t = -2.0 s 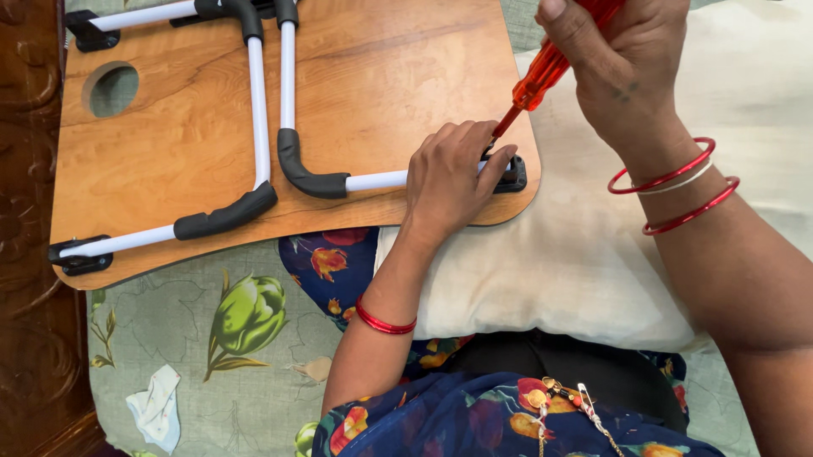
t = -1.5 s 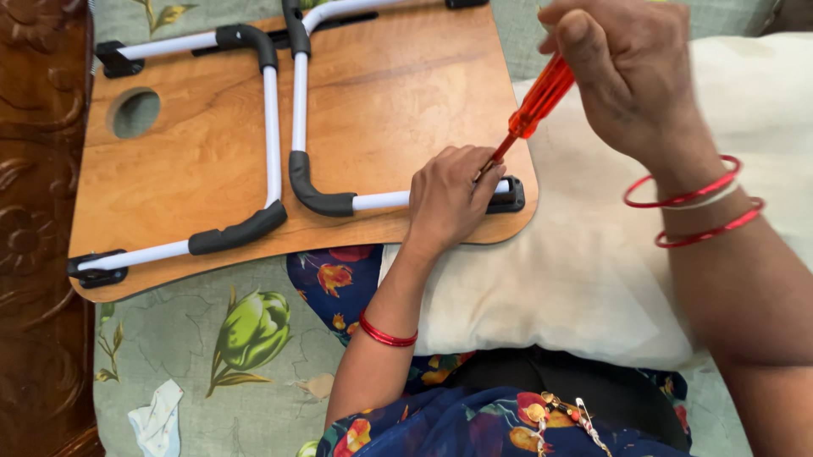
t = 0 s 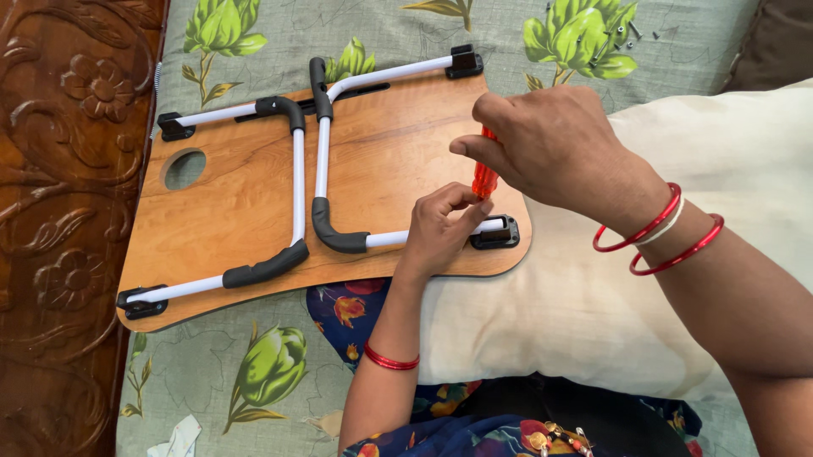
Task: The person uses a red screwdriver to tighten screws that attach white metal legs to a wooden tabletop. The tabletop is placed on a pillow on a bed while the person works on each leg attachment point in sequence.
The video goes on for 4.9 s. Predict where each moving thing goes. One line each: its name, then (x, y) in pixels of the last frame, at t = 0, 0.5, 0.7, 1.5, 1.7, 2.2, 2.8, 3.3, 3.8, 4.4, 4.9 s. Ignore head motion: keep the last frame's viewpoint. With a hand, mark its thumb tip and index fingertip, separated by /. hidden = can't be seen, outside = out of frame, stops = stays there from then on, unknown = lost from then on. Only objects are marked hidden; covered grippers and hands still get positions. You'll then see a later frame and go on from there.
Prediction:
red screwdriver: (485, 175) (477, 180) (472, 181) (485, 184) (480, 178) (477, 181) (455, 179) (447, 176) (468, 181) (470, 185) (476, 183)
right hand: (466, 151)/(505, 135) (454, 168)/(484, 138) (445, 169)/(489, 142) (447, 172)/(461, 133) (448, 162)/(491, 133) (461, 172)/(451, 128) (444, 190)/(444, 130) (444, 193)/(443, 133) (440, 175)/(473, 145) (435, 184)/(455, 147) (454, 159)/(444, 129)

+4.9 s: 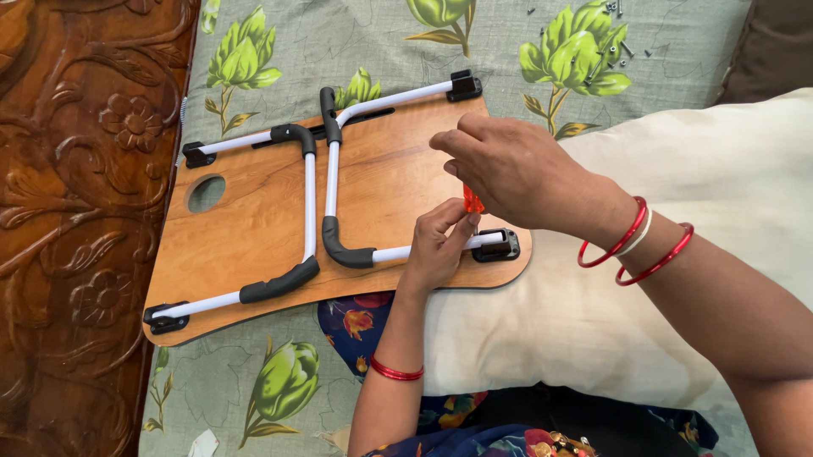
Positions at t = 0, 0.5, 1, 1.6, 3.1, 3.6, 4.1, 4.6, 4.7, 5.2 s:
red screwdriver: (473, 196) (469, 198) (463, 194) (467, 192) (459, 193) (465, 172) (486, 151) (554, 140) (558, 139) (571, 147)
left hand: (478, 214)/(484, 213) (483, 217)/(481, 211) (480, 216)/(474, 216) (484, 217)/(479, 213) (484, 220)/(478, 212) (481, 216)/(480, 217) (483, 214)/(481, 211) (493, 222)/(489, 227) (497, 225)/(491, 229) (481, 215)/(478, 225)
right hand: (451, 174)/(441, 147) (440, 180)/(452, 153) (441, 194)/(439, 150) (438, 193)/(448, 142) (448, 192)/(488, 181) (452, 175)/(460, 133) (461, 144)/(492, 153) (544, 122)/(548, 124) (551, 122)/(555, 123) (578, 123)/(572, 130)

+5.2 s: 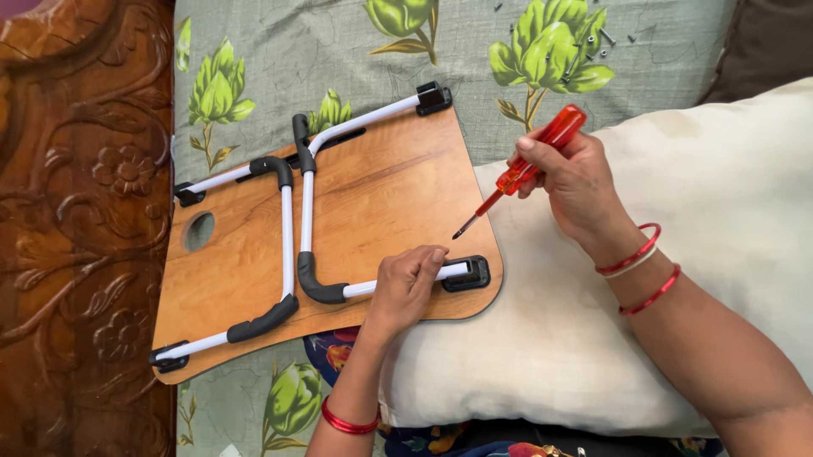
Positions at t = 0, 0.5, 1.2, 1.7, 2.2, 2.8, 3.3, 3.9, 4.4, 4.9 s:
red screwdriver: (523, 168) (538, 172) (514, 190) (495, 198) (478, 199) (437, 195) (431, 201) (393, 230) (386, 228) (396, 231)
left hand: (439, 249)/(442, 253) (413, 228)/(424, 233) (429, 247)/(434, 236) (431, 252)/(441, 244) (435, 251)/(444, 242) (455, 245)/(453, 238) (451, 236)/(446, 232) (441, 231)/(445, 226) (447, 228)/(438, 222) (441, 228)/(445, 220)
right hand: (527, 141)/(523, 147) (556, 140)/(545, 144) (523, 166)/(523, 183) (500, 191)/(495, 189) (475, 214)/(471, 197) (433, 211)/(430, 182) (397, 175)/(443, 153) (366, 225)/(384, 202) (353, 229)/(382, 196) (377, 224)/(377, 201)

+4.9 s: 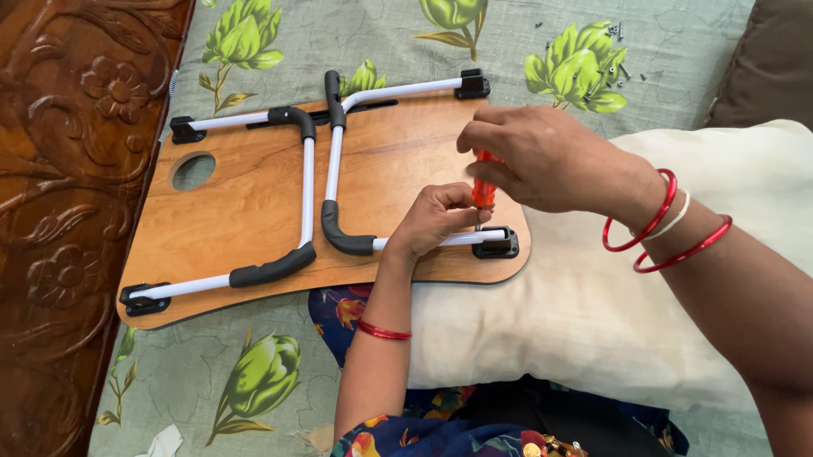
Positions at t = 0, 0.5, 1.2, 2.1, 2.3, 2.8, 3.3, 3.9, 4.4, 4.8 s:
red screwdriver: (484, 185) (482, 189) (484, 184) (489, 174) (489, 173) (491, 170) (491, 169) (495, 174) (500, 180) (496, 181)
right hand: (469, 174)/(472, 153) (471, 176)/(470, 161) (464, 172)/(469, 146) (463, 160)/(476, 133) (462, 154)/(476, 131) (464, 148)/(478, 127) (463, 146)/(479, 128) (477, 143)/(518, 146) (489, 161)/(487, 146) (479, 165)/(501, 157)

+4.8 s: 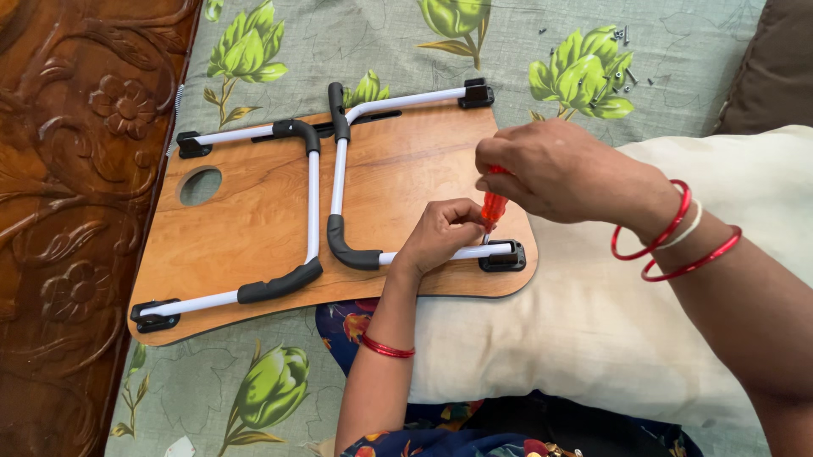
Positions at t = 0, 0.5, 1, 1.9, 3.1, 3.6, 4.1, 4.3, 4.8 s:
left hand: (481, 228)/(489, 227) (469, 218)/(479, 220) (466, 217)/(478, 218) (473, 212)/(478, 214) (480, 199)/(474, 221) (480, 199)/(475, 220) (483, 203)/(475, 225) (484, 200)/(479, 223) (475, 213)/(473, 226)
right hand: (478, 185)/(500, 177) (484, 185)/(518, 167) (503, 204)/(498, 194) (486, 211)/(507, 202) (498, 200)/(500, 191) (478, 194)/(492, 179) (465, 184)/(509, 170) (480, 195)/(486, 175) (457, 196)/(496, 178)

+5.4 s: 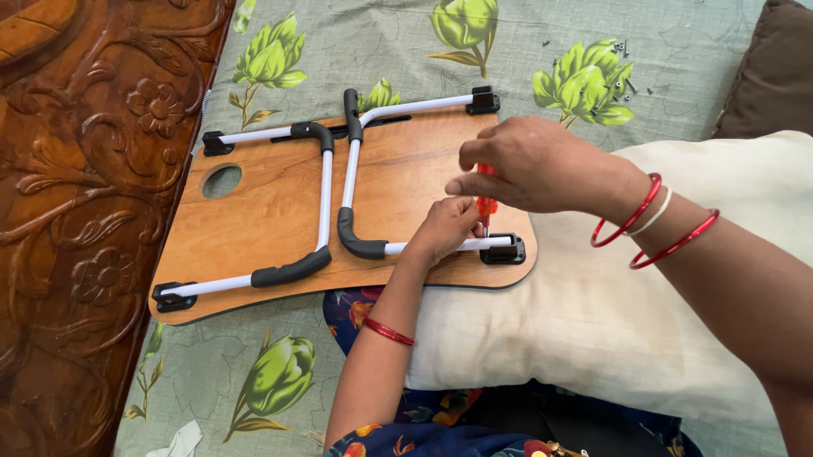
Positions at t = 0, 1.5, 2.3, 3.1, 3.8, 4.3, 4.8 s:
right hand: (454, 189)/(482, 177) (487, 178)/(472, 160) (462, 181)/(483, 159) (480, 174)/(492, 158) (472, 181)/(468, 165) (447, 186)/(467, 165) (471, 187)/(469, 163)

